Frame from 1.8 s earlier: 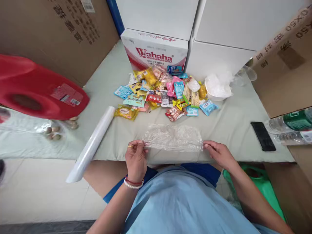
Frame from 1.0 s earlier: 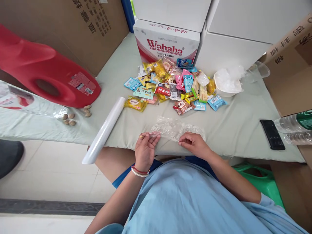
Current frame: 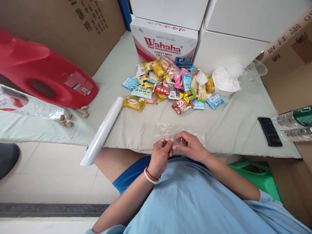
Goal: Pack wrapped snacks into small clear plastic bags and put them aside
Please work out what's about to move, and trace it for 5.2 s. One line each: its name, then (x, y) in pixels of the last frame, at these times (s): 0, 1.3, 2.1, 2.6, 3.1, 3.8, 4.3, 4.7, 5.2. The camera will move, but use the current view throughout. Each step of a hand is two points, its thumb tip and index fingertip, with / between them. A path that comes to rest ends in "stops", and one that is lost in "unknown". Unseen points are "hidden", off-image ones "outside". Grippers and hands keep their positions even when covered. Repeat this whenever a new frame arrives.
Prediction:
green-edged biscuit packet: (201, 92) (201, 92) (197, 86) (207, 87) (216, 94) (207, 87) (210, 88) (221, 118) (206, 126)
left hand: (175, 138)/(172, 144) (171, 135)/(174, 136) (176, 129)/(175, 117) (175, 128)/(173, 117) stops
right hand: (173, 147)/(177, 143) (199, 126)/(201, 128) (196, 85)/(199, 91) (209, 91)/(214, 91) (218, 98)/(217, 100) (205, 94)/(208, 93) (210, 97)/(213, 92) (229, 121)/(226, 114) (209, 127)/(205, 118)

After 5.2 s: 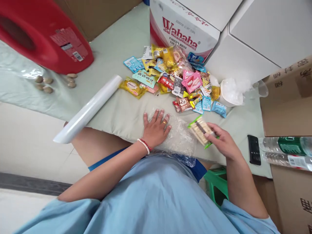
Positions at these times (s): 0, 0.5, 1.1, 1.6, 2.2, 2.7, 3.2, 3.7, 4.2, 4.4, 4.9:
clear plastic bag: (175, 138) (171, 140) (167, 138) (161, 137) (161, 133) (163, 127) (163, 131) (164, 133) (164, 131) (164, 132) (169, 122)
green-edged biscuit packet: (201, 131) (185, 131) (164, 131) (165, 130) (176, 127) (162, 126) (170, 128) (164, 127) (167, 129) stops
left hand: (170, 125)/(169, 116) (168, 131)/(169, 117) (155, 120)/(160, 110) (153, 118)/(157, 107) (146, 111)/(150, 99) (147, 112)/(151, 101) (146, 112)/(149, 101) (149, 118)/(151, 108) (130, 147)/(142, 146) (134, 148)/(140, 148) (151, 112)/(149, 112)
right hand: (205, 133)/(202, 124) (187, 132)/(184, 125) (170, 134)/(164, 126) (166, 137)/(166, 124) (174, 134)/(174, 121) (161, 133)/(166, 121) (170, 134)/(172, 123) (162, 140)/(167, 122) (179, 158)/(174, 156) (181, 161)/(178, 162) (190, 132)/(190, 134)

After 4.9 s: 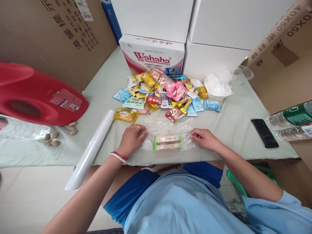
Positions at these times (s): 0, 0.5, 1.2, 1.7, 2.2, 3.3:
clear plastic bag: (168, 135) (170, 135) (167, 141) (172, 143) stops
green-edged biscuit packet: (167, 142) (167, 142) (160, 141) (167, 141) stops
left hand: (148, 132)/(147, 132) (147, 150)/(155, 145) (159, 146)/(163, 150) (160, 133)/(149, 120) (146, 141)/(141, 133) (165, 151)/(170, 143)
right hand: (191, 138)/(191, 140) (166, 124)/(162, 116) (165, 148)/(158, 143) (165, 152)/(155, 148) (164, 155)/(155, 148) (184, 137)/(184, 139)

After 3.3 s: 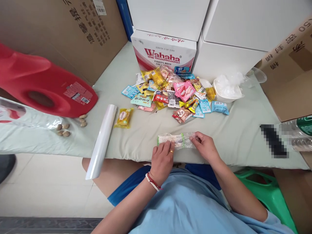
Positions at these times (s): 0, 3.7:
left hand: (170, 149)/(174, 141) (155, 142)/(156, 140)
right hand: (190, 137)/(189, 139) (264, 65)/(263, 67)

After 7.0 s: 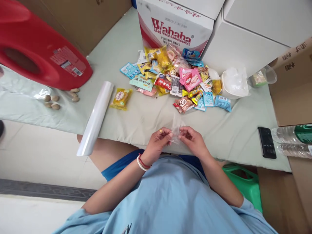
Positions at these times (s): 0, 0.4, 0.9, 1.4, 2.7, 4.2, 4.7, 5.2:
clear plastic bag: (176, 130) (180, 129) (171, 130) (158, 129) (167, 134) (179, 138) (176, 139) (173, 134)
pair of yellow snack bars: (194, 96) (194, 96) (194, 96) (194, 96) (194, 96) (217, 99) (202, 119) (205, 139)
left hand: (174, 132)/(171, 134) (168, 141)/(159, 130) (157, 122)/(162, 124) (140, 122)/(151, 122) (139, 127)/(133, 118) (159, 134)/(159, 121) (166, 130)/(171, 124) (161, 133)/(162, 115)
right hand: (179, 138)/(180, 131) (195, 131)/(197, 131) (187, 137)/(186, 132) (177, 157)/(173, 157) (189, 125)/(187, 125) (206, 105)/(206, 105) (203, 127)/(199, 123) (210, 144)/(203, 139)

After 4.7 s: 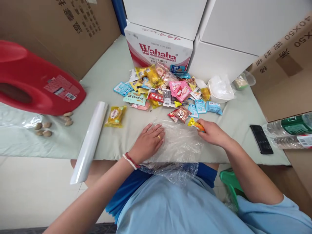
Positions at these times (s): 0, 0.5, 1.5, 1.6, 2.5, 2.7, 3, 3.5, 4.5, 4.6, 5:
clear plastic bag: (175, 148) (171, 144) (168, 152) (169, 152) (169, 150) (169, 150) (171, 148) (173, 149) (169, 140) (168, 139) (168, 135)
pair of yellow snack bars: (196, 125) (202, 144) (167, 143) (169, 145) (181, 138) (168, 140) (170, 140) stops
yellow and dark snack bar: hidden hidden hidden hidden (180, 103) (180, 103) (180, 103) (182, 104) (175, 139) stops
left hand: (163, 140)/(167, 134) (158, 144)/(157, 126) (154, 139)/(156, 126) (154, 139)/(157, 126) (156, 139)/(157, 126) (155, 139)/(157, 127) (151, 140)/(154, 127) (152, 140)/(154, 128) (148, 161)/(147, 137) (149, 155)/(149, 137) (146, 132)/(146, 134)
right hand: (198, 133)/(194, 129) (208, 148)/(200, 144) (173, 146)/(167, 136) (174, 146)/(168, 137) (182, 145)/(179, 135) (172, 146)/(171, 135) (175, 136)/(173, 127) (188, 106)/(185, 103) (184, 167)/(183, 139) (184, 163)/(183, 146) (190, 131)/(189, 132)

